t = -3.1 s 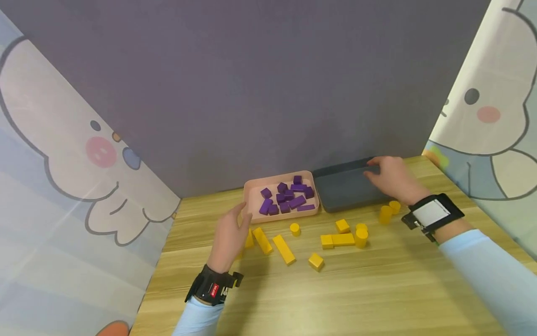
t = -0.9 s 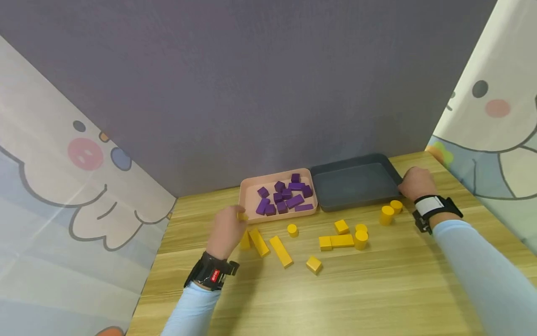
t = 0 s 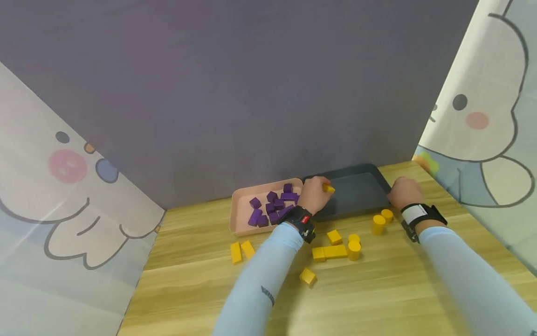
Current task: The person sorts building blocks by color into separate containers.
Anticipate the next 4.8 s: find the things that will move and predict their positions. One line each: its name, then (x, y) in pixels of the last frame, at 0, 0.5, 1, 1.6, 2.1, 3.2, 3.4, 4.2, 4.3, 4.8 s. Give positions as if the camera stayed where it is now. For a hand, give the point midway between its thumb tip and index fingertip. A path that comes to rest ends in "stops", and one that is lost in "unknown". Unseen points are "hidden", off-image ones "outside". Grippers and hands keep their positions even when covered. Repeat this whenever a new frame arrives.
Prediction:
short yellow rectangular block: (236, 252) (236, 252) (236, 252) (236, 252) (236, 252) (234, 250) (232, 251) (214, 240) (216, 235) (241, 206)

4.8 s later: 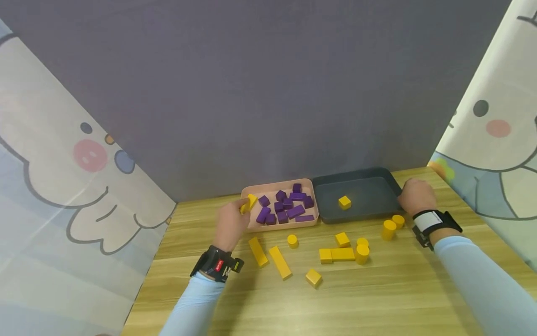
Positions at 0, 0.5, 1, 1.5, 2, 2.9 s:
short yellow rectangular block: (249, 203) (284, 186) (314, 180) (331, 187) (334, 192) (334, 196)
left hand: (246, 208) (283, 190) (313, 182) (331, 190) stops

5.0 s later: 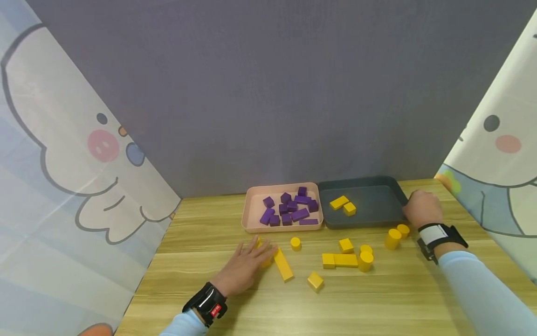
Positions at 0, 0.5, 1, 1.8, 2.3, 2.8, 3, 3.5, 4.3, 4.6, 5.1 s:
long yellow rectangular block: (263, 254) (257, 253) (255, 259) (269, 225) (321, 193) (353, 205) (355, 209) (357, 213) (358, 220) stops
left hand: (261, 263) (257, 264) (255, 266) (271, 230) (326, 194) (358, 207) (360, 212) (363, 217) (363, 218) (363, 216) (345, 203)

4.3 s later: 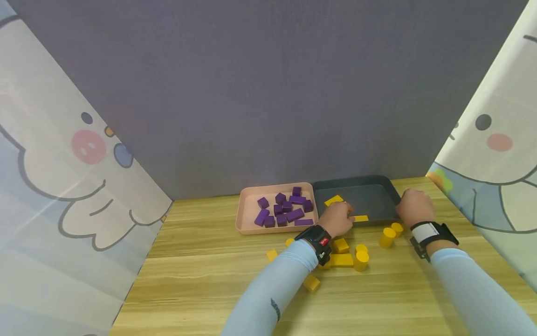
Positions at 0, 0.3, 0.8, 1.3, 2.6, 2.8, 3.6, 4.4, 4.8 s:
long yellow rectangular block: (272, 255) (272, 255) (272, 255) (272, 255) (280, 271) (277, 273) (275, 271) (282, 231) (303, 204)
left hand: (358, 217) (359, 215) (341, 203) (299, 202) (277, 279) (276, 281) (272, 279) (284, 237) (307, 208)

